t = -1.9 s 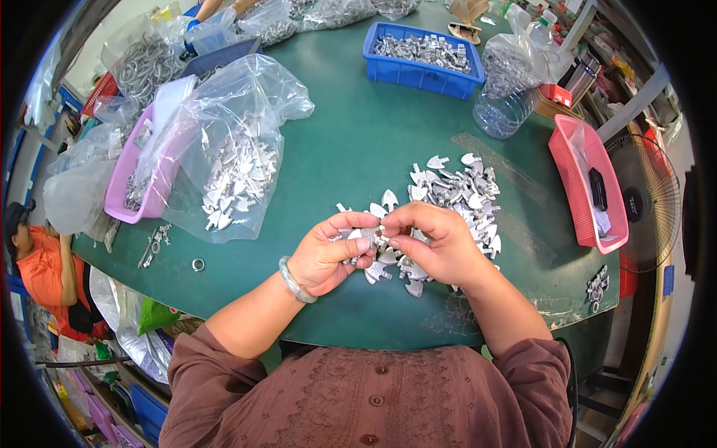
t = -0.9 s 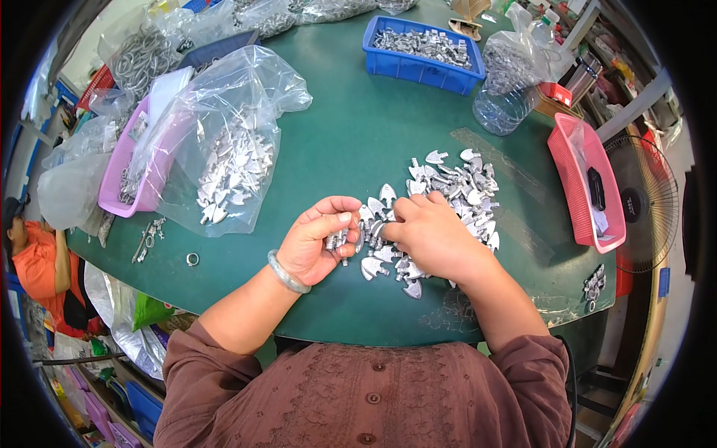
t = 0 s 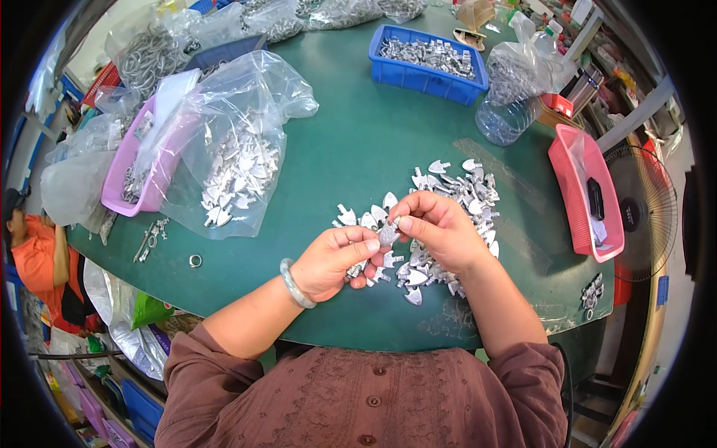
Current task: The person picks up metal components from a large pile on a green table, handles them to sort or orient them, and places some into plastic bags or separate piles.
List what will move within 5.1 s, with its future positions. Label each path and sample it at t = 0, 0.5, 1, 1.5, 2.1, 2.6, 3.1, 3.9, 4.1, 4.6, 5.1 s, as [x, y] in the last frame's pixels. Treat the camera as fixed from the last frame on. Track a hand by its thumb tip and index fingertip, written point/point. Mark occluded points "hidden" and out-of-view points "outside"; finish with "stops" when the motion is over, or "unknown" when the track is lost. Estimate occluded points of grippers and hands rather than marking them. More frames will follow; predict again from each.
handful of silver metal parts: [356, 267] [359, 267] [356, 263] [348, 251] [342, 257] [352, 265] [352, 259] [346, 250] [343, 246] [346, 251] [349, 262]
silver spade-shaped metal part: [388, 234] [386, 240] [383, 239] [365, 232] hidden hidden hidden hidden hidden hidden hidden
silver spade-shaped metal part: hidden hidden hidden hidden [382, 227] [382, 231] [373, 230] [354, 228] [353, 235] hidden hidden
silver spade-shaped metal part: hidden hidden hidden hidden hidden hidden hidden [398, 223] [398, 223] [395, 224] [380, 231]
left hand: [372, 241]/[385, 248] [374, 239]/[383, 244] [368, 234]/[379, 239] [352, 219]/[369, 219] [359, 233]/[365, 227] [369, 235]/[374, 237] [372, 239]/[373, 230] [349, 227]/[366, 218] [341, 213]/[355, 225] [358, 220]/[368, 218] [367, 231]/[372, 230]
right hand: [403, 222]/[395, 218] [392, 228]/[396, 228] [404, 216]/[402, 222] [401, 231]/[393, 223] [398, 227]/[385, 211] [394, 222]/[392, 218] [392, 235]/[390, 206] [412, 215]/[405, 203] [408, 227]/[406, 216] [408, 234]/[407, 216] [399, 238]/[394, 221]

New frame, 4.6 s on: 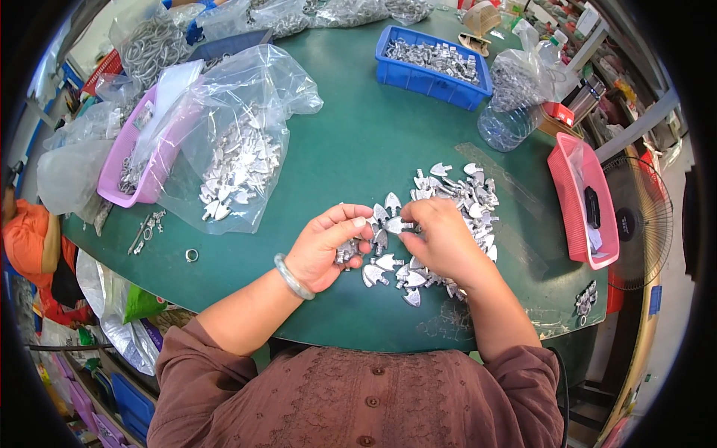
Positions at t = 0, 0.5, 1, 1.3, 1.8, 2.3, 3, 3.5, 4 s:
handful of silver metal parts: [346, 250] [350, 262] [353, 264] [352, 260] [197, 231] hidden hidden hidden hidden
silver spade-shaped metal part: [395, 225] [381, 231] [384, 233] [380, 234] hidden hidden hidden hidden hidden
silver spade-shaped metal part: hidden hidden hidden hidden hidden [379, 212] [351, 216] [362, 236] [341, 231]
left hand: [359, 219]/[370, 218] [368, 231]/[373, 230] [369, 235]/[379, 228] [370, 239]/[379, 224] [192, 217]/[192, 196] [181, 118]/[200, 111] [324, 225]/[336, 218] [344, 236]/[357, 236] [332, 228]/[347, 234]
right hand: [408, 235]/[408, 217] [401, 239]/[396, 222] [402, 236]/[400, 227] [401, 237]/[397, 226] [411, 235]/[406, 222] [393, 210]/[383, 202] [358, 206]/[360, 204] [378, 225]/[369, 220] [398, 219]/[383, 208]

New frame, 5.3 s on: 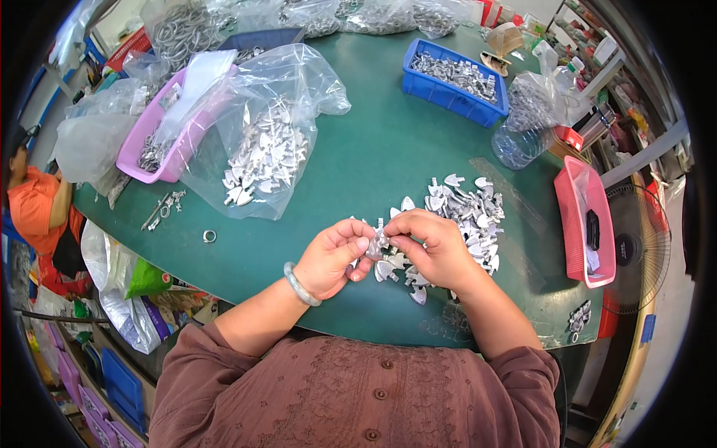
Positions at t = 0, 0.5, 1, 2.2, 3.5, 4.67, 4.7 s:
handful of silver spade-shaped parts: hidden [353, 262] [350, 252] [357, 263] [352, 255] [339, 244] [339, 245]
silver spade-shaped metal part: hidden [397, 215] [397, 215] [380, 241] hidden hidden hidden
silver spade-shaped metal part: hidden hidden [408, 201] [408, 201] [388, 218] hidden hidden
left hand: [366, 238]/[372, 239] [361, 235]/[366, 237] [357, 235]/[365, 230] [368, 236]/[378, 237] [360, 221]/[373, 228] [346, 226]/[350, 219] [345, 224]/[348, 218]
right hand: [396, 241]/[393, 233] [415, 215]/[411, 206] [409, 233]/[413, 223] [403, 230]/[399, 232] [410, 223]/[411, 218] [398, 239]/[393, 227] [396, 238]/[390, 227]

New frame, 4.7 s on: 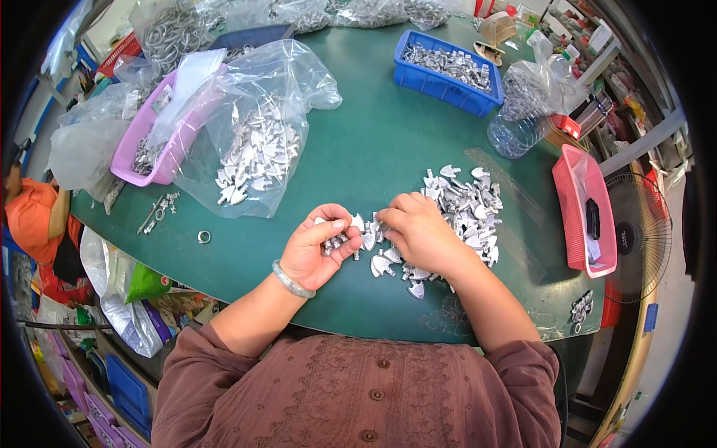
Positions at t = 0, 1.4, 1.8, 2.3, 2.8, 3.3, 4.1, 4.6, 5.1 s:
handful of silver spade-shaped parts: [333, 241] [344, 244] [346, 247] [350, 260] [344, 247] [352, 255] [364, 274] [352, 261] [353, 267]
silver spade-shaped metal part: hidden [379, 236] [382, 242] [377, 237] [353, 240] hidden hidden hidden hidden
silver spade-shaped metal part: hidden hidden hidden hidden [392, 255] [398, 236] [389, 252] hidden hidden
left hand: [338, 220]/[341, 213] [365, 239]/[366, 236] [370, 243]/[371, 236] [357, 229]/[365, 230] [338, 222]/[356, 218] [354, 228]/[371, 228] [374, 244]/[389, 254] [354, 233]/[365, 241] [363, 235]/[375, 239]
right hand: [391, 232]/[385, 221] [399, 251]/[389, 223] [397, 251]/[391, 239] [397, 249]/[390, 226] [408, 251]/[402, 244] [414, 230]/[408, 224] [403, 235]/[392, 231] [408, 257]/[408, 248] [405, 251]/[410, 246]

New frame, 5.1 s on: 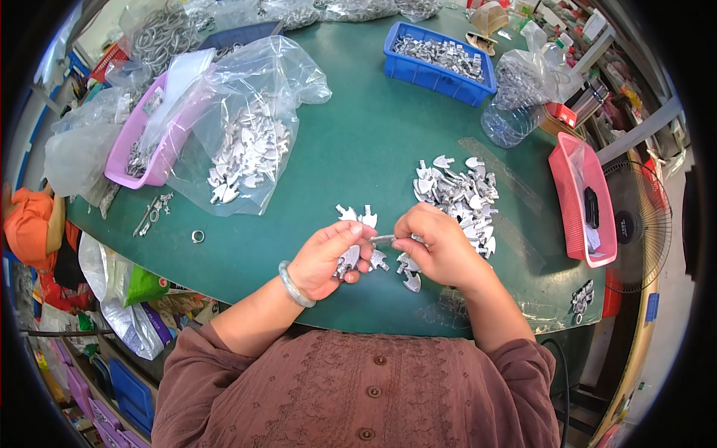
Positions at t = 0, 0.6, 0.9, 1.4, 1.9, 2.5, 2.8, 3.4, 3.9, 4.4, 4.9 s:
handful of silver spade-shaped parts: [347, 261] [347, 262] [336, 247] [341, 254] [344, 258] [336, 243] [333, 245] [344, 257] [366, 273] stops
silver spade-shaped metal part: hidden hidden [376, 258] [381, 242] [369, 242] hidden hidden hidden hidden hidden hidden
silver spade-shaped metal part: hidden hidden hidden [372, 262] [372, 262] [372, 262] [377, 266] [389, 250] [393, 249] [396, 250] [399, 252]
left hand: [357, 228]/[370, 232] [355, 234]/[366, 233] [335, 216]/[352, 214] [350, 226]/[359, 224] [357, 231]/[360, 233] [327, 213]/[349, 213] [326, 215]/[343, 216] [346, 222]/[359, 229] [376, 236]/[395, 248] [376, 238]/[392, 247] [383, 246]/[396, 248]
right hand: [401, 244]/[405, 238] [401, 245]/[401, 233] [389, 269]/[393, 260] [399, 249]/[400, 247] [397, 245]/[394, 242] [372, 250]/[382, 244] [381, 246]/[389, 245] [398, 232]/[395, 226] [404, 227]/[396, 221] stops

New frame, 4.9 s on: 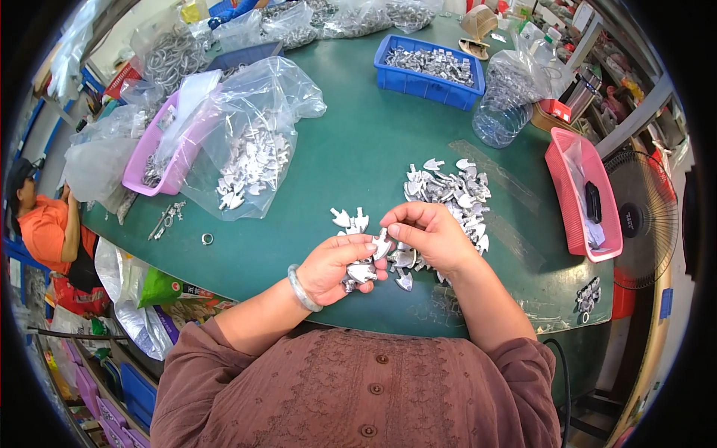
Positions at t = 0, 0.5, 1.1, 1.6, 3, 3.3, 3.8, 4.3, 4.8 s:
handful of silver spade-shaped parts: [360, 273] [360, 276] [360, 275] [361, 271] [349, 260] [350, 261] [348, 264] stops
left hand: [371, 244]/[385, 246] [372, 246]/[388, 249] [372, 250]/[386, 246] [373, 246]/[383, 247] [375, 254]/[385, 252] [375, 257]/[381, 250] [372, 254]/[376, 245] [370, 259]/[374, 236] [370, 260]/[374, 235]
right hand: [393, 229]/[384, 224] [392, 229]/[384, 226] [395, 224]/[391, 223] [394, 225]/[392, 223] [393, 241]/[384, 220] [393, 239]/[385, 222] [393, 240]/[390, 233] [393, 241]/[394, 238] [393, 239]/[394, 237]

